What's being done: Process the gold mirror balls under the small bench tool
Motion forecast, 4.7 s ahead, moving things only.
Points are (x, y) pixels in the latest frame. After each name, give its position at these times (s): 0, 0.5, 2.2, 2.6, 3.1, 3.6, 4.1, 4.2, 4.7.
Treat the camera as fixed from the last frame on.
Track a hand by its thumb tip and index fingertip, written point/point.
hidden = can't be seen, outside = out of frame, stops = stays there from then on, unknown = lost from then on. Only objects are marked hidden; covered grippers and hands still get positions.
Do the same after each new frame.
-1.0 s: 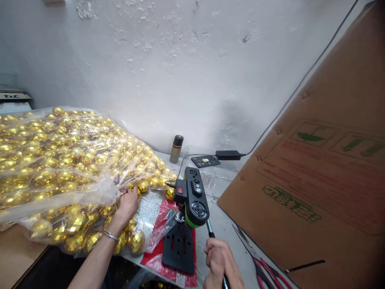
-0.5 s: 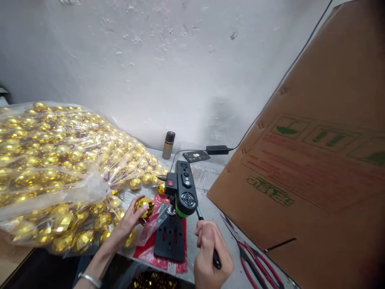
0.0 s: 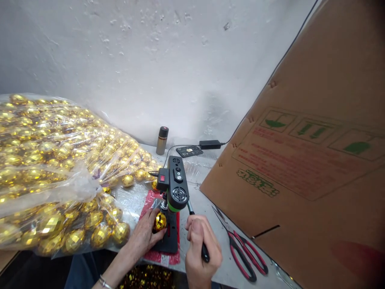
gold mirror ball: (159, 221) (167, 222) (163, 218) (163, 219) (154, 255) hidden hidden hidden hidden
gold mirror ball: (128, 180) (128, 180) (128, 180) (128, 180) (128, 180) (129, 180) (151, 214) (156, 219) (165, 223)
black-handled drill press lever: (203, 249) (204, 251) (194, 257) (183, 255) (200, 250) (198, 252) (205, 245) (205, 246) (203, 251)
left hand: (161, 230)/(162, 211) (169, 232)/(168, 215) (169, 233)/(168, 218) (169, 233)/(168, 218) (157, 237)/(151, 211) (135, 179)/(130, 179) (156, 215)/(152, 206) (160, 223)/(156, 209) (166, 231)/(167, 215)
right hand: (194, 222)/(184, 237) (194, 223)/(185, 240) (187, 246)/(178, 254) (185, 244)/(176, 251) (194, 222)/(181, 238) (192, 227)/(181, 242) (196, 217)/(184, 234) (195, 219)/(185, 234) (195, 224)/(183, 237)

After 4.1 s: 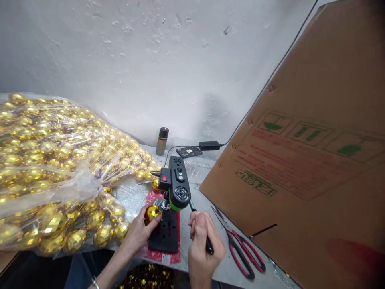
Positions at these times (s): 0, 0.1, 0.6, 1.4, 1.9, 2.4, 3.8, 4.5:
gold mirror ball: (153, 214) (158, 219) (166, 223) (166, 222) (166, 223) (166, 223) (147, 249) hidden
gold mirror ball: hidden hidden (118, 212) (118, 212) (118, 212) (118, 212) hidden (128, 210)
black-handled drill press lever: (207, 242) (207, 244) (206, 248) (196, 258) (195, 259) (195, 258) (200, 252) (200, 253)
left hand: (156, 214)/(153, 206) (161, 222)/(157, 209) (166, 230)/(167, 214) (169, 232)/(168, 218) (168, 232)/(168, 217) (168, 232)/(168, 217) (123, 202)/(126, 201) (133, 214)/(133, 208)
right hand: (198, 216)/(187, 232) (197, 217)/(187, 232) (197, 222)/(186, 235) (192, 240)/(181, 246) (190, 242)/(180, 248) (190, 241)/(180, 248) (193, 227)/(184, 243) (193, 228)/(184, 245)

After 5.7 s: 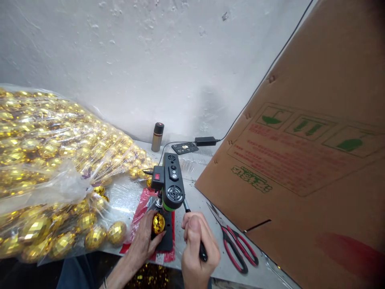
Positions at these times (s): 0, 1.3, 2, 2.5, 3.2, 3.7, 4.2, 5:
gold mirror ball: (117, 233) (117, 233) (117, 233) (117, 233) (122, 212) (129, 202) (141, 219) (158, 222)
black-handled drill press lever: (201, 248) (189, 259) (183, 256) (203, 244) (194, 253) (193, 255) (201, 249) (199, 253)
left hand: (160, 229)/(157, 212) (163, 230)/(162, 218) (164, 231)/(162, 215) (163, 242)/(160, 218) (119, 224)/(125, 210) (132, 208)/(132, 195) (143, 213)/(144, 215) (161, 230)/(160, 212)
right hand: (192, 220)/(181, 236) (185, 241)/(174, 251) (184, 244)/(171, 253) (191, 220)/(181, 237) (186, 227)/(177, 247) (187, 228)/(177, 246) (192, 220)/(182, 242) (191, 224)/(181, 243)

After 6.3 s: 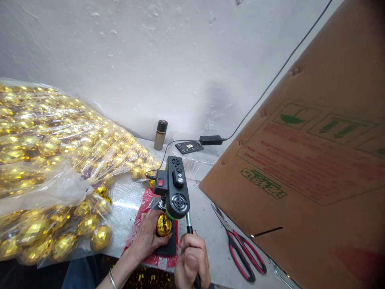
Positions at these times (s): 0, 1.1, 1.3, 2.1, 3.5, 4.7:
gold mirror ball: hidden (103, 211) (103, 211) (106, 211) (152, 220) (164, 226)
black-handled drill press lever: (196, 274) (187, 259) (183, 258) (199, 269) (210, 264) (198, 273)
left hand: (165, 232)/(165, 217) (168, 234)/(167, 215) (169, 234)/(166, 216) (106, 201)/(114, 195) (155, 219)/(149, 206) (166, 233)/(165, 215)
right hand: (191, 252)/(178, 259) (187, 247)/(176, 256) (182, 251)/(172, 255) (191, 240)/(182, 260) (201, 229)/(189, 250) (192, 246)/(181, 262)

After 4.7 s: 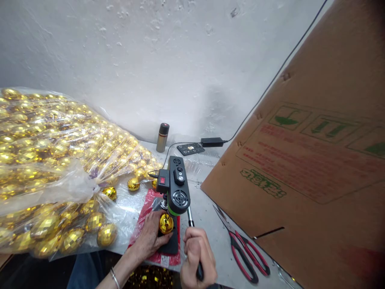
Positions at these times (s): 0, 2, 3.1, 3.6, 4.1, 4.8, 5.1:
gold mirror ball: (134, 184) (134, 184) (130, 181) (138, 197) (159, 219) (166, 223) (166, 222)
black-handled drill press lever: (198, 265) (188, 262) (200, 263) (203, 260) (208, 253) (204, 263) (197, 264)
left hand: (169, 233)/(167, 215) (168, 233)/(168, 215) (133, 187)/(143, 181) (144, 191)/(143, 188) (162, 222)/(158, 207) (167, 233)/(168, 215) (168, 234)/(168, 217)
right hand: (193, 240)/(182, 255) (188, 246)/(175, 255) (193, 234)/(184, 252) (195, 230)/(185, 248) (198, 223)/(187, 240) (195, 233)/(184, 249) (193, 242)/(180, 255)

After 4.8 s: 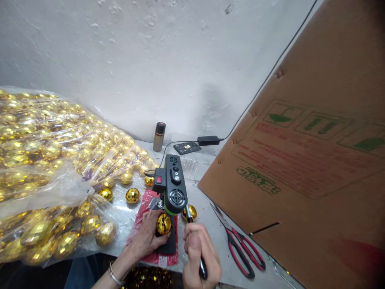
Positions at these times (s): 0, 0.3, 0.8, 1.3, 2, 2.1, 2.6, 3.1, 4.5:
gold mirror ball: (163, 224) (163, 223) (163, 223) (163, 223) (162, 223) (162, 223) (162, 223) (158, 234) (151, 246)
gold mirror ball: (132, 196) (132, 196) (132, 196) (132, 196) (132, 196) (132, 196) (132, 196) (132, 196) (144, 223)
black-handled drill press lever: (201, 263) (194, 265) (194, 264) (193, 261) (193, 262) (193, 262) (188, 261) (207, 252) (202, 258)
left hand: (165, 233)/(166, 215) (166, 234)/(166, 217) (164, 234)/(165, 218) (164, 235)/(165, 218) (165, 236)/(166, 218) (165, 235)/(166, 217) (168, 234)/(167, 217) (164, 246)/(164, 222) (151, 218)/(149, 207)
right hand: (192, 234)/(181, 250) (190, 243)/(178, 256) (192, 242)/(178, 257) (192, 244)/(179, 258) (191, 247)/(178, 258) (190, 247)/(178, 258) (187, 248)/(174, 256) (195, 224)/(184, 241) (192, 230)/(182, 243)

